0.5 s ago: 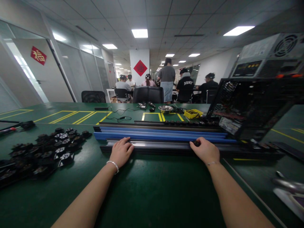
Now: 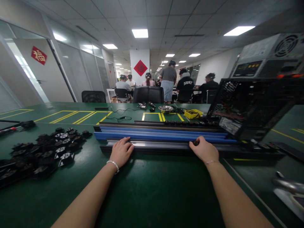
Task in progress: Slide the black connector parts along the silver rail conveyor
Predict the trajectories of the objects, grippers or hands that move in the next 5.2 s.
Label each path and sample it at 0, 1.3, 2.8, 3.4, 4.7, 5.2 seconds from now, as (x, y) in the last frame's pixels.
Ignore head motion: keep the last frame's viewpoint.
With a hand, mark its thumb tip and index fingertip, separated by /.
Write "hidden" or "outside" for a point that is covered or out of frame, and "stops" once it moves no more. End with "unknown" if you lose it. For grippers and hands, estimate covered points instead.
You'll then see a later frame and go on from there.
black connector part: (196, 143) (193, 143) (191, 144) (190, 144) (184, 144) (182, 144)
right hand: (190, 142)/(196, 143) (186, 142)/(193, 145) (184, 143)/(190, 145) (184, 143)/(189, 145) (181, 145)/(185, 145) (181, 145)/(186, 146)

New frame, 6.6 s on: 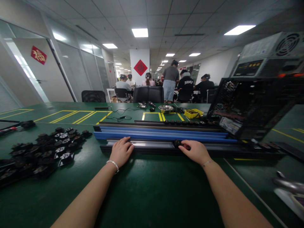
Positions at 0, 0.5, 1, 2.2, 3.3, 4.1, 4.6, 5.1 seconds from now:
black connector part: (176, 144) (175, 144) (173, 144) (169, 144) (164, 144) (161, 143) (159, 144) (157, 143)
right hand: (180, 146)/(181, 145) (179, 147)/(179, 145) (177, 147)/(177, 145) (174, 150)/(173, 144) (170, 152)/(168, 144) (168, 154)/(165, 143) (165, 154)/(163, 144) (165, 155)/(162, 144)

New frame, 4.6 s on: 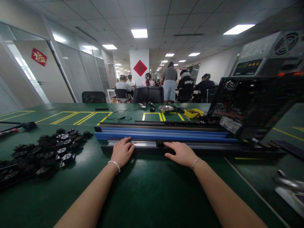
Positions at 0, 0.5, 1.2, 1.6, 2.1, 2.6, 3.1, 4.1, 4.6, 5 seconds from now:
black connector part: (160, 144) (158, 143) (155, 143) (153, 144) (153, 143) (153, 143) (151, 142) (147, 142) (145, 142) (143, 142)
left hand: (134, 146)/(133, 147) (134, 145)/(134, 147) (134, 146)/(135, 144) (143, 152)/(144, 144) (155, 160)/(159, 146) (154, 158)/(157, 145) (153, 157)/(154, 145) (154, 155)/(152, 144) (151, 152)/(150, 143) (149, 151)/(148, 143)

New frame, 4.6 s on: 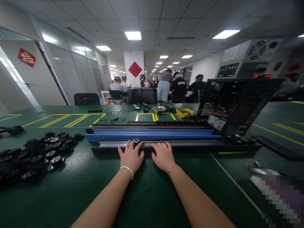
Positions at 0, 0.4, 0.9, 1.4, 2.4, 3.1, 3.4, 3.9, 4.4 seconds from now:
black connector part: (136, 141) (134, 142) (133, 142) (131, 142) (126, 142) (124, 142) (122, 142) (119, 142) (116, 142)
left hand: (142, 151)/(142, 142) (140, 150)/(139, 142) (138, 149)/(139, 143) (135, 147)/(136, 143) (130, 146)/(132, 143) (127, 145)/(129, 143) (125, 145)/(128, 143) (122, 145)/(125, 143) (120, 144)/(123, 143)

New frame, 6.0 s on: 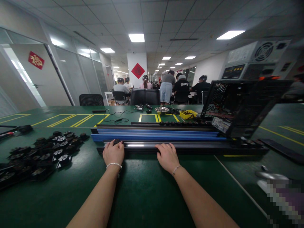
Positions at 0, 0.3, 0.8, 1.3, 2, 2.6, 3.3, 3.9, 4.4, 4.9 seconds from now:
black connector part: (116, 142) (117, 143) (115, 142) (112, 142) (106, 143) (102, 142) (100, 142) (74, 141) hidden hidden
left hand: (120, 144)/(122, 142) (122, 145)/(123, 142) (119, 144)/(121, 142) (117, 144)/(118, 141) (113, 144)/(112, 141) (111, 143)/(108, 141) (108, 143)/(106, 140) (85, 141)/(83, 139) (47, 150)/(44, 151) (141, 149)/(140, 141)
right hand: (159, 152)/(155, 147) (158, 152)/(155, 147) (158, 152)/(155, 147) (159, 152)/(155, 148) (159, 152)/(155, 147) (159, 153)/(155, 147) (159, 152)/(155, 147) (159, 152)/(155, 147) (159, 152)/(156, 148) (167, 147)/(164, 143)

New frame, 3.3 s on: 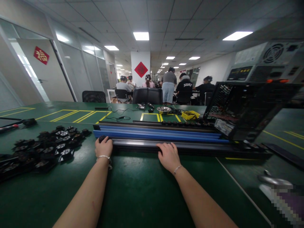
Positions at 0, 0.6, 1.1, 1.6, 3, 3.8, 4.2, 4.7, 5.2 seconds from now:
black connector part: (102, 139) (77, 137) hidden hidden hidden hidden hidden hidden hidden
black connector part: hidden hidden hidden hidden hidden (240, 145) (239, 145) (231, 145) (225, 146)
left hand: (110, 140)/(108, 137) (87, 137)/(86, 135) (50, 143)/(47, 145) (142, 148)/(141, 140) (144, 150)/(145, 146) (143, 152)/(145, 146) stops
right hand: (160, 151)/(157, 147) (160, 151)/(157, 147) (160, 151)/(157, 147) (168, 147)/(165, 142) (221, 143)/(241, 142) (233, 145)/(244, 147) (230, 146)/(241, 148) (223, 145)/(237, 146) (219, 145)/(229, 146)

